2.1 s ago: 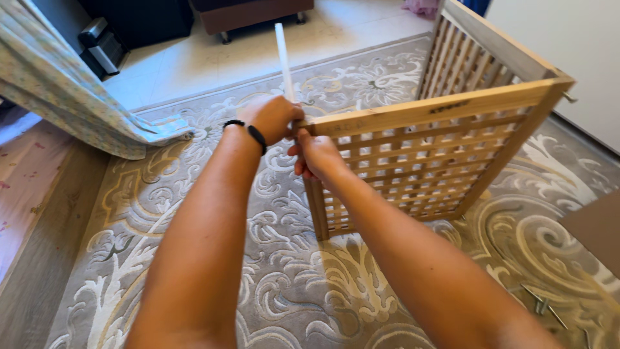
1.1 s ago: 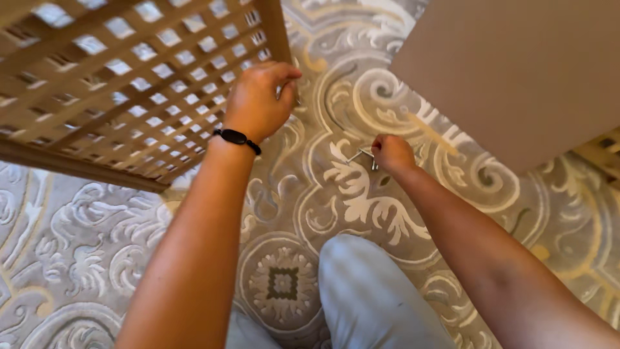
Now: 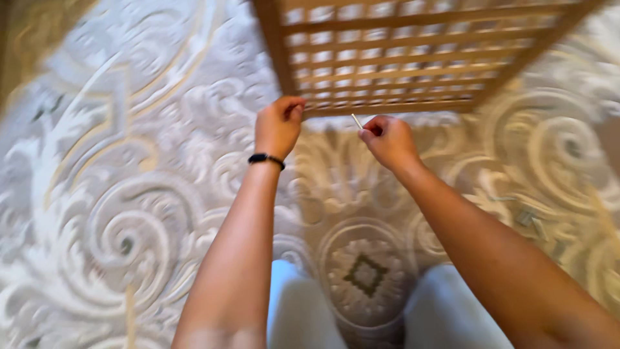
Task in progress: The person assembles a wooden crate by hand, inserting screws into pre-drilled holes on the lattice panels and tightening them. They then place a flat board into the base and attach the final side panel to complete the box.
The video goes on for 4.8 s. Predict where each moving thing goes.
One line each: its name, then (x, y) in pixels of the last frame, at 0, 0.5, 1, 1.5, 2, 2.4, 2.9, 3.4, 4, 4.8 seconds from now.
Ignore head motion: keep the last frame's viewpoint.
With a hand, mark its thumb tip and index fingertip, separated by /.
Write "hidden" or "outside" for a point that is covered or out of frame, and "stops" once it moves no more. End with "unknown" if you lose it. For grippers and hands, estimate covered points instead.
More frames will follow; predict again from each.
long silver screw: (357, 122) (299, 135) (297, 129) (296, 127) stops
left hand: (298, 107)/(302, 103) (275, 114)/(273, 106) (290, 119)/(290, 111) stops
right hand: (362, 133)/(367, 131) (304, 143)/(305, 143) (299, 137)/(299, 140) (297, 125)/(297, 134) (295, 126)/(298, 130) (298, 129)/(296, 133) (296, 129)/(294, 133) (291, 132)/(294, 132) (296, 128)/(294, 127) (300, 123)/(291, 126)

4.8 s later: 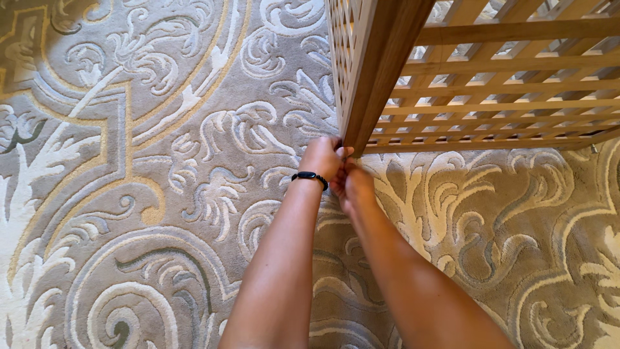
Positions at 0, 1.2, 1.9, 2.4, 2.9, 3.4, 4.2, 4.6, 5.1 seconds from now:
left hand: (345, 149)/(343, 146) (355, 150)/(349, 118) stops
right hand: (349, 157)/(339, 162) (340, 160)/(344, 173) (345, 164)/(346, 173) (351, 162)/(344, 170) (341, 163)/(348, 172) (340, 161)/(353, 169) (345, 160)/(340, 171) stops

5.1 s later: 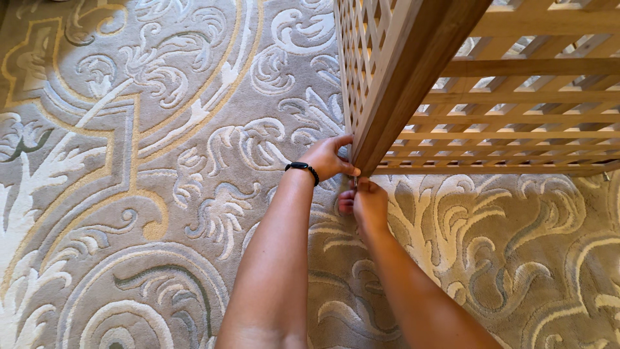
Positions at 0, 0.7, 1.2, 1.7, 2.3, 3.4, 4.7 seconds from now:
long silver screw: (355, 181) (354, 180) (353, 179) (352, 178) (346, 178) (351, 173) (346, 171)
left hand: (354, 175)/(351, 138) (355, 174)/(352, 137) (353, 175)/(349, 139) (351, 171)/(352, 139) (350, 171)/(348, 139) (351, 159)/(350, 137) (349, 158)/(345, 137)
right hand: (362, 176)/(350, 187) (356, 178)/(350, 186) (357, 172)/(348, 184) (356, 174)/(348, 183) (345, 176)/(348, 186) stops

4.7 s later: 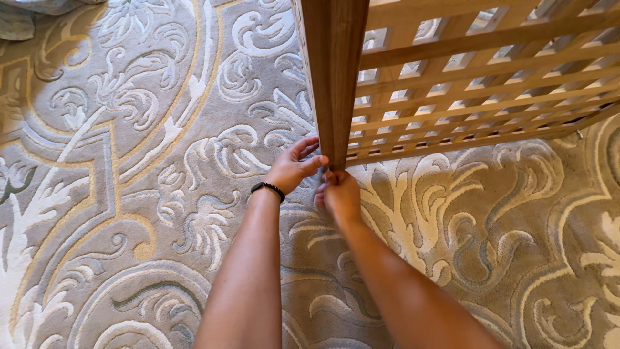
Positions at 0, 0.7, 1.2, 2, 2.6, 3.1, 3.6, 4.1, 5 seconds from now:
three-sided wooden lattice crate frame: (455, 76) (455, 76) outside outside outside outside outside outside outside
left hand: (324, 160)/(321, 139) (282, 109)/(282, 91) outside outside outside outside outside outside outside
right hand: (329, 173)/(324, 182) (606, 121)/(585, 131) unknown

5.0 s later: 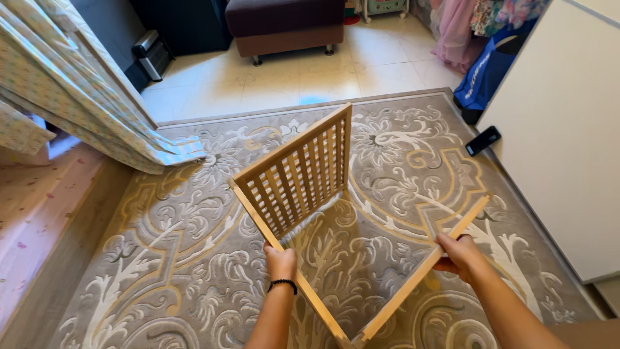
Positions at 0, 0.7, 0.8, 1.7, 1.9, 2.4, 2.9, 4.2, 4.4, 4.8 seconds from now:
three-sided wooden lattice crate frame: (334, 250) (309, 229) (311, 229) (320, 242) (317, 241) (310, 240) (304, 252) (264, 248) (259, 247) (259, 244)
left hand: (291, 250)/(271, 240) (247, 177)/(233, 165) (243, 178)/(237, 165) (242, 177)/(238, 171) (241, 178)/(237, 171) (235, 182)/(230, 179) (241, 190)/(243, 172) (187, 183)/(203, 188) (183, 184)/(199, 188) (189, 189)/(193, 171)
right hand: (437, 239)/(435, 243) (436, 228)/(446, 207) (422, 247)/(413, 225) (361, 337)/(359, 331) (353, 333)/(354, 329) (359, 338)/(360, 329) (388, 348)/(405, 313) outside outside/(301, 342) (284, 347)/(276, 331)

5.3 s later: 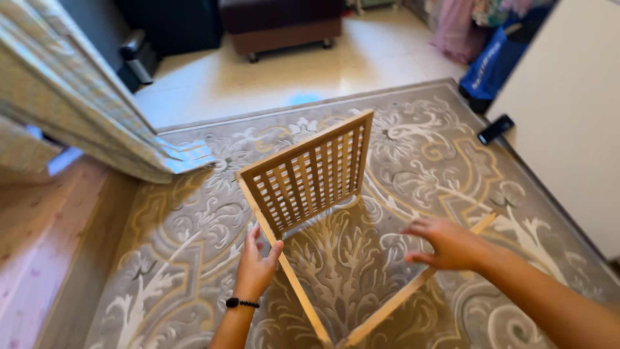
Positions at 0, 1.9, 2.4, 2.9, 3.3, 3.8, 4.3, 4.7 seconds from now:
three-sided wooden lattice crate frame: (325, 242) (317, 210) (328, 208) (318, 197) (324, 185) (312, 180) stops
right hand: (406, 263)/(398, 233) (253, 167)/(245, 171) (281, 143)/(271, 145) (309, 122)/(298, 123) (328, 111)/(314, 109) (321, 111)/(311, 106) (332, 105)/(324, 99) (346, 109)/(338, 101)

